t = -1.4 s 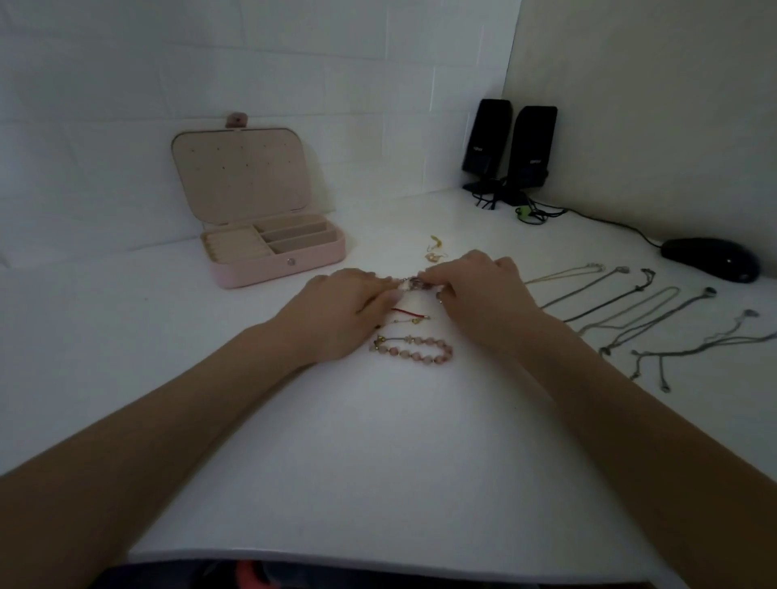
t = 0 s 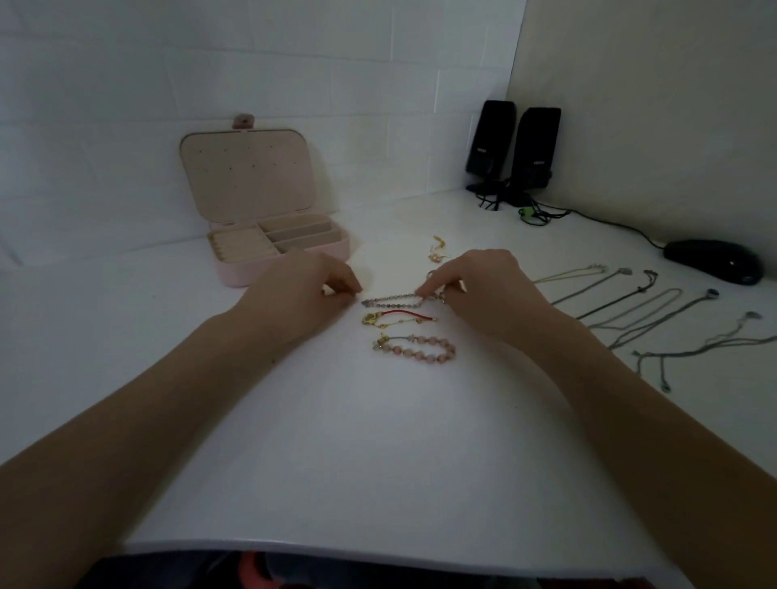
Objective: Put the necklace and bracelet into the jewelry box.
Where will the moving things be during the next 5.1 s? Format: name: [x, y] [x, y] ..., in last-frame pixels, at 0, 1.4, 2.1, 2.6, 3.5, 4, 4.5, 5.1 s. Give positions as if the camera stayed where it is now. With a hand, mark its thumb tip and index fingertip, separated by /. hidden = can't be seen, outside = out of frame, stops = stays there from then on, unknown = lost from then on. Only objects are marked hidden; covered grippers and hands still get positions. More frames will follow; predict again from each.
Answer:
pink jewelry box: [274, 237] [269, 274] [251, 332] [259, 334] [267, 332] [267, 332] [267, 332] [289, 325]
small silver ring: hidden [448, 292] [448, 292] [446, 292] [449, 284] [444, 282] [426, 288] [278, 292]
left hand: [347, 291]/[361, 286] [269, 315]/[313, 284] [236, 388]/[308, 339] [259, 384]/[322, 344] [303, 326]/[331, 327] [326, 334]/[337, 332] [328, 331]/[336, 328] [235, 269]/[201, 237]
right hand: [449, 279]/[414, 287] [470, 260]/[455, 252] [471, 259]/[462, 256] [448, 294]/[442, 290] [440, 276]/[439, 265] [438, 279]/[435, 268] [420, 287]/[418, 271] [291, 292]/[285, 274]

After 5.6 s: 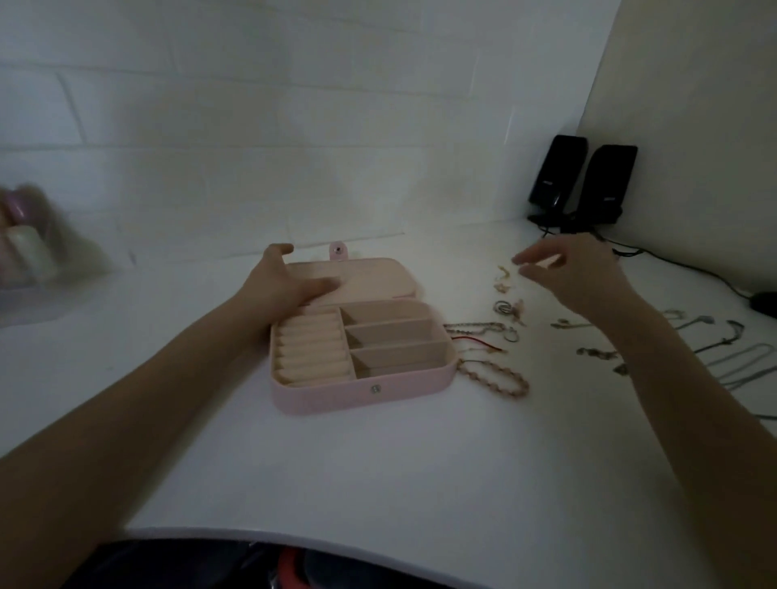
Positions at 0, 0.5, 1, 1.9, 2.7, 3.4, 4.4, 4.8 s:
pink jewelry box: [361, 341] [357, 347] [358, 348] [325, 350] [337, 358] [332, 348] [346, 351] [344, 352]
dark silver ring: [503, 308] [503, 308] [503, 304] [347, 337] hidden hidden hidden hidden
ornate metal ring: [512, 313] [512, 313] [512, 313] [522, 322] [374, 343] hidden hidden hidden
left hand: [340, 274]/[293, 243] [341, 278]/[298, 248] [338, 280]/[297, 248] [288, 267]/[283, 245] [301, 268]/[298, 245] [284, 268]/[277, 245] [292, 267]/[279, 246] [293, 270]/[282, 249]
right hand: [518, 265]/[513, 261] [496, 289]/[499, 291] [489, 293]/[491, 288] [506, 326]/[533, 318] [398, 305]/[386, 284] [508, 342]/[517, 336] [439, 293]/[446, 287] [474, 319]/[487, 320]

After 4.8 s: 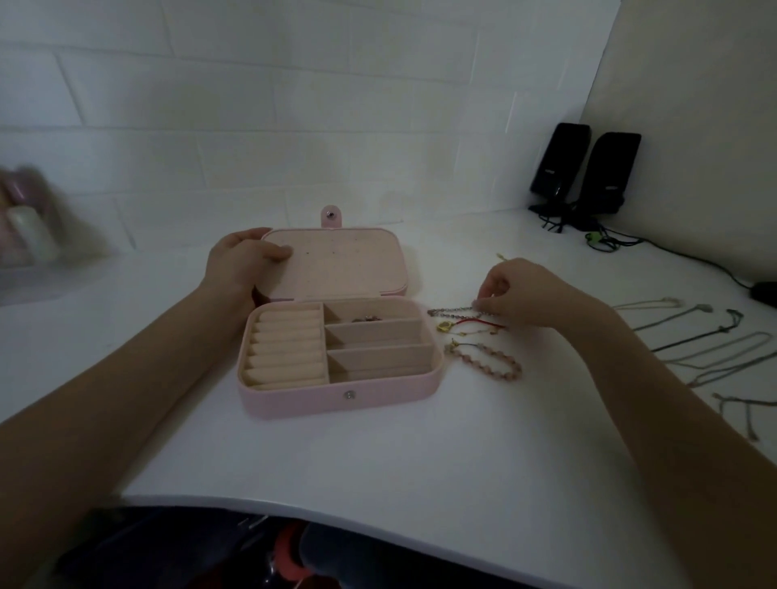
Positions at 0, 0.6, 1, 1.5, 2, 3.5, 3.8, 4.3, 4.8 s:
silver chain bracelet: [459, 312] [428, 272] [383, 274] [382, 344] [382, 344] hidden hidden hidden hidden
red cord and gold bracelet: [470, 327] [470, 327] [470, 327] [470, 327] [456, 302] [372, 343] [372, 343] [372, 343] hidden
pink beaded bracelet: [484, 361] [484, 361] [484, 361] [484, 361] [484, 361] [485, 360] [441, 312] [398, 311] [479, 333]
left hand: [289, 254]/[279, 233] [335, 238]/[329, 202] [367, 298]/[363, 265] [369, 306]/[365, 298] [381, 287]/[377, 266] [375, 314]/[365, 318] [393, 295]/[395, 265] [374, 296]/[380, 288] [387, 294]/[375, 302]
right hand: [469, 304]/[482, 306] [423, 236]/[429, 239] [394, 255]/[404, 244] [430, 294]/[434, 292] [439, 275]/[445, 288] [453, 354]/[463, 347] [425, 293]/[430, 289] [409, 298]/[394, 282] [422, 296]/[411, 294]

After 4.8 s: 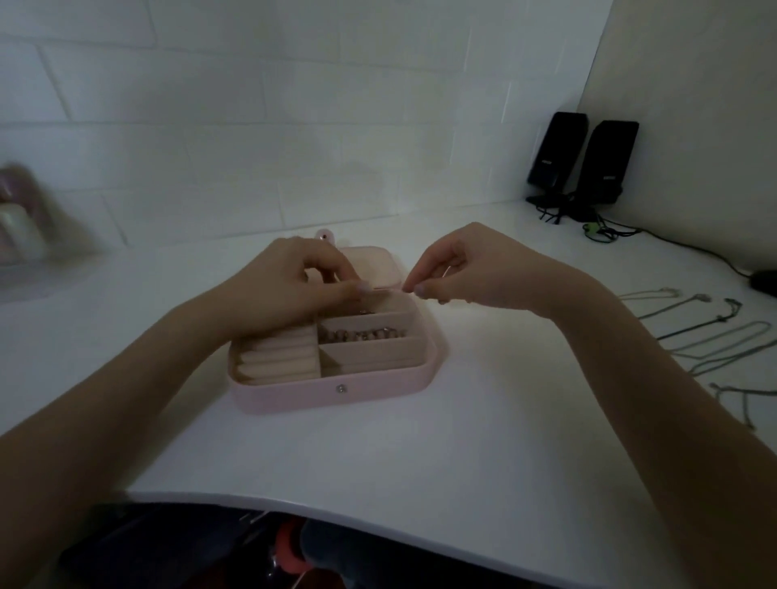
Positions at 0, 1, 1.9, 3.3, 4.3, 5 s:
gold chain necklace: [648, 294] [613, 299] [523, 228] [515, 298] [493, 351] [489, 387]
left hand: [379, 287]/[367, 295] [463, 266]/[463, 285] [484, 276]/[505, 278] [448, 346]/[453, 333] [488, 336]/[493, 326] [463, 297]/[468, 303]
right hand: [415, 289]/[404, 287] [676, 282]/[678, 283] [561, 187]/[561, 182] [542, 197]/[527, 186] [538, 300]/[532, 298] [471, 386]/[491, 359]

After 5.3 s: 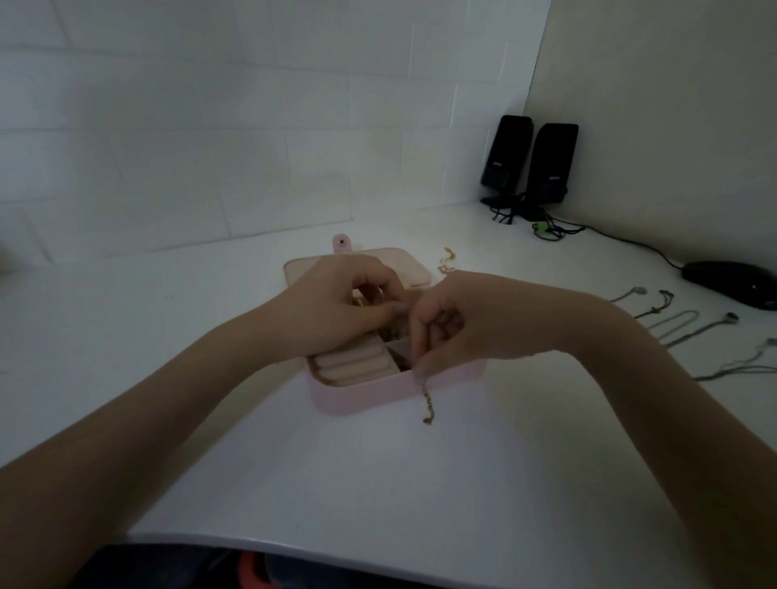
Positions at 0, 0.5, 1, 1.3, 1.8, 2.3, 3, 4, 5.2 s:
gold chain necklace: [425, 389] [425, 342] [427, 320] [415, 340] [409, 363] stops
silver chain necklace: [625, 296] [625, 296] [625, 296] [625, 296] [625, 296] [577, 316] [527, 263] [475, 269] [434, 328]
left hand: [403, 307]/[409, 313] [410, 305]/[410, 313] [409, 308]/[412, 314] [410, 309]/[411, 319] [419, 320]/[422, 328] [524, 314]/[527, 325] [538, 277]/[520, 231] [448, 276]/[444, 280] [438, 313]/[443, 307]
right hand: [404, 376]/[417, 369] [409, 292]/[422, 290] [417, 258]/[428, 260] [412, 281]/[426, 282] [507, 211]/[499, 228] [657, 278]/[641, 290] [534, 187]/[517, 197] [565, 192]/[547, 191] [468, 319]/[463, 308]

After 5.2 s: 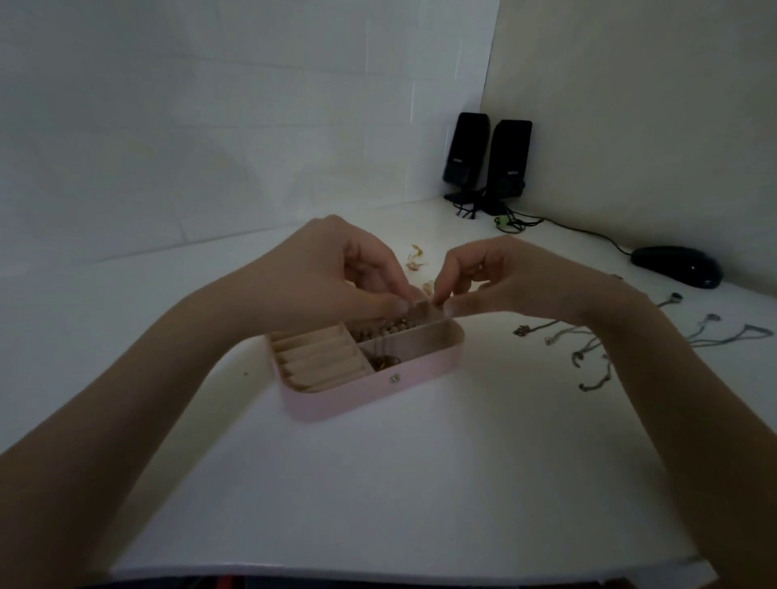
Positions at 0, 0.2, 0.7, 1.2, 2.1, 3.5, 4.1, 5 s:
silver chain necklace: [407, 324] [435, 339] [440, 347] stops
dark chain pendant necklace: [540, 327] [540, 327] [540, 327] [577, 310] [415, 248] [457, 222] [456, 261] [433, 267]
left hand: [410, 309]/[414, 303] [412, 306]/[408, 309] [420, 279]/[408, 295] [430, 287]/[409, 305] [425, 270]/[430, 272] [412, 255]/[422, 271] [416, 317]/[413, 329] [419, 304]/[420, 293]
right hand: [440, 314]/[434, 303] [443, 333]/[435, 324] [638, 234]/[628, 237] [626, 273]/[628, 284] [421, 181]/[417, 188] [541, 159]/[539, 161] [508, 166]/[504, 165] [454, 229]/[448, 231]

